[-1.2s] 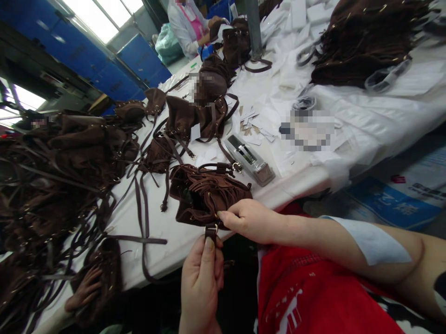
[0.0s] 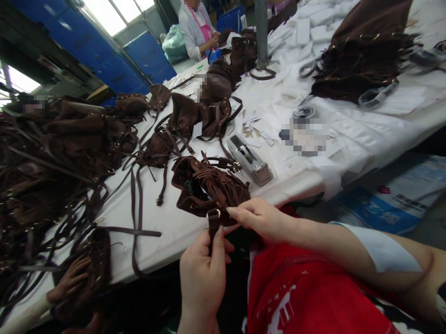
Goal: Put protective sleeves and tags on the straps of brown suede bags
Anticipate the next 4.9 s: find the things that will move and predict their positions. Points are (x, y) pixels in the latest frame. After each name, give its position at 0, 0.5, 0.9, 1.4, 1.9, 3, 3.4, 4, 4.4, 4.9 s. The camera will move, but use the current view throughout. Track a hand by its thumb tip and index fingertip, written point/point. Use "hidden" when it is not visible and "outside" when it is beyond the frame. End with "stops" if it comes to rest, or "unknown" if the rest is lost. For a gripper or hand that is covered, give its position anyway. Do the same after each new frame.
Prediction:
blue lighter: hidden hidden hidden hidden (243, 226) (237, 216) (235, 212) hidden hidden hidden
left hand: (223, 231)/(229, 241) (224, 232)/(226, 227) (224, 228)/(221, 217) (224, 226)/(225, 220) (226, 228)/(222, 215) (214, 231)/(209, 243) (223, 228)/(230, 225) (231, 225)/(229, 206) stops
right hand: (228, 210)/(249, 227) (224, 218)/(232, 235) (228, 214)/(243, 236) (227, 210)/(244, 234) (232, 216)/(245, 233) (225, 210)/(240, 235) (232, 202)/(243, 229) (234, 205)/(250, 223) stops

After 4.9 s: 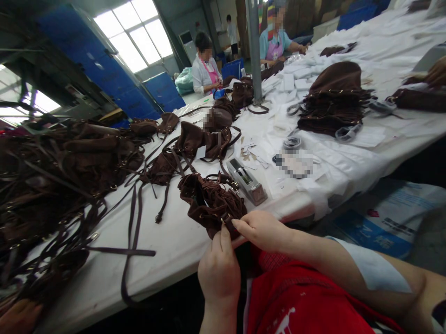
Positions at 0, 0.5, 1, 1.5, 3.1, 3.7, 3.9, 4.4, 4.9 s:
brown suede fringed bag: (212, 204) (211, 206) (204, 224) (191, 242) (203, 215) (210, 209) (210, 213) (213, 217) (213, 218)
blue lighter: hidden hidden (239, 192) (230, 225) (230, 204) (237, 200) hidden hidden hidden
left hand: (228, 241)/(228, 222) (227, 243)/(228, 226) (203, 275)/(207, 270) (232, 279)/(232, 259) (187, 278)/(200, 270) (205, 266)/(209, 258) (204, 267)/(205, 257) (209, 274)/(209, 256) (210, 273)/(211, 255)
right hand: (230, 221)/(244, 240) (231, 221)/(245, 240) (234, 204)/(237, 202) (218, 245)/(228, 240) (215, 222)/(222, 218) (227, 207)/(231, 210) (225, 211)/(242, 226) (210, 245)/(226, 257) (212, 244)/(228, 259)

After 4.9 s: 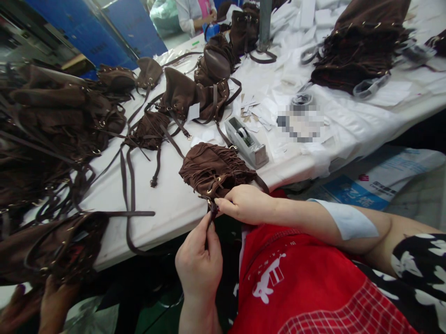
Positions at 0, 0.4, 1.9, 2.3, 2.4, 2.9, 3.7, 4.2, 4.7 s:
brown suede fringed bag: (216, 170) (218, 170) hidden (203, 179) (199, 181) (197, 171) stops
blue lighter: hidden hidden (257, 161) (281, 122) (273, 107) stops
right hand: (213, 202)/(228, 215) (215, 204)/(229, 216) (251, 166)/(246, 169) (267, 107)/(269, 92) (242, 136)/(240, 131) (271, 183)/(275, 186) (282, 131)/(281, 125) (282, 134)/(283, 134) (288, 119)/(288, 124)

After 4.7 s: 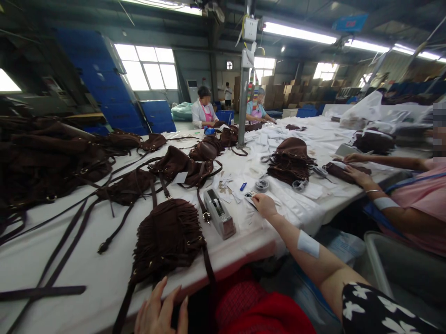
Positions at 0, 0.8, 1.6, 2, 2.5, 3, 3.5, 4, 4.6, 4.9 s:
brown suede fringed bag: (169, 238) (169, 238) (168, 238) (156, 250) (159, 247) (164, 243) stops
left hand: (181, 301)/(178, 288) (218, 323)/(210, 285) outside outside outside outside outside outside outside outside/(191, 330)
right hand: (252, 198)/(253, 201) (227, 299)/(223, 302) (203, 316)/(202, 310) outside/(187, 322) (189, 312)/(189, 304) (192, 305)/(191, 297) (194, 303)/(193, 297) (197, 297)/(196, 291) (195, 308)/(194, 300) (195, 313)/(193, 304)

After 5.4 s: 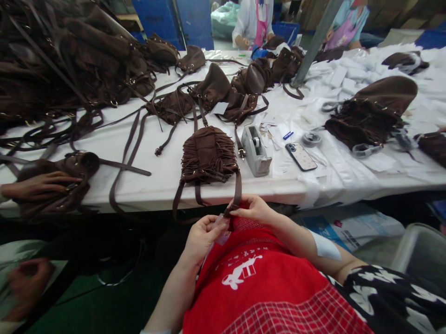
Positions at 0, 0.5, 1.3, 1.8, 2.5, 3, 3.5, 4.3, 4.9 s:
brown suede fringed bag: (209, 156) (208, 155) (209, 154) (208, 155) (209, 156) (209, 156) (215, 154) (221, 152) (219, 152)
translucent plastic sleeve: (222, 232) (223, 227) (223, 228) (229, 232) (228, 234) (231, 231) (229, 227) (245, 224) (242, 222)
left hand: (227, 225)/(223, 221) (230, 223)/(226, 220) (227, 218)/(227, 221) (226, 220)/(229, 220) (231, 220)/(230, 213) (235, 221)/(229, 205) (233, 222)/(232, 219) (245, 218)/(241, 230) unknown
right hand: (232, 215)/(229, 209) (235, 199)/(228, 209) (235, 199)/(230, 205) (236, 203)/(232, 210) (231, 204)/(227, 211) (229, 202)/(228, 209) (233, 193)/(233, 205) (242, 189)/(238, 206) (292, 132)/(294, 134)

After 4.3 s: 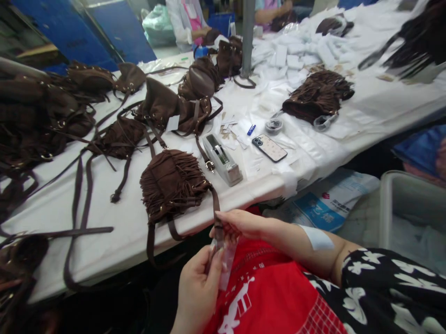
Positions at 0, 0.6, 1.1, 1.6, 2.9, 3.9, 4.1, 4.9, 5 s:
blue lighter: (251, 130) (249, 130) (254, 120) hidden hidden (227, 234) (231, 235) stops
translucent plastic sleeve: (224, 261) (221, 259) (218, 257) (227, 240) (233, 263) (215, 272) (219, 284) (227, 272) (226, 272)
right hand: (213, 215)/(215, 237) (251, 129)/(254, 129) (253, 125)/(251, 124) (228, 217)/(239, 235) (222, 223)/(230, 237) (221, 217)/(231, 239) (225, 222)/(233, 241) stops

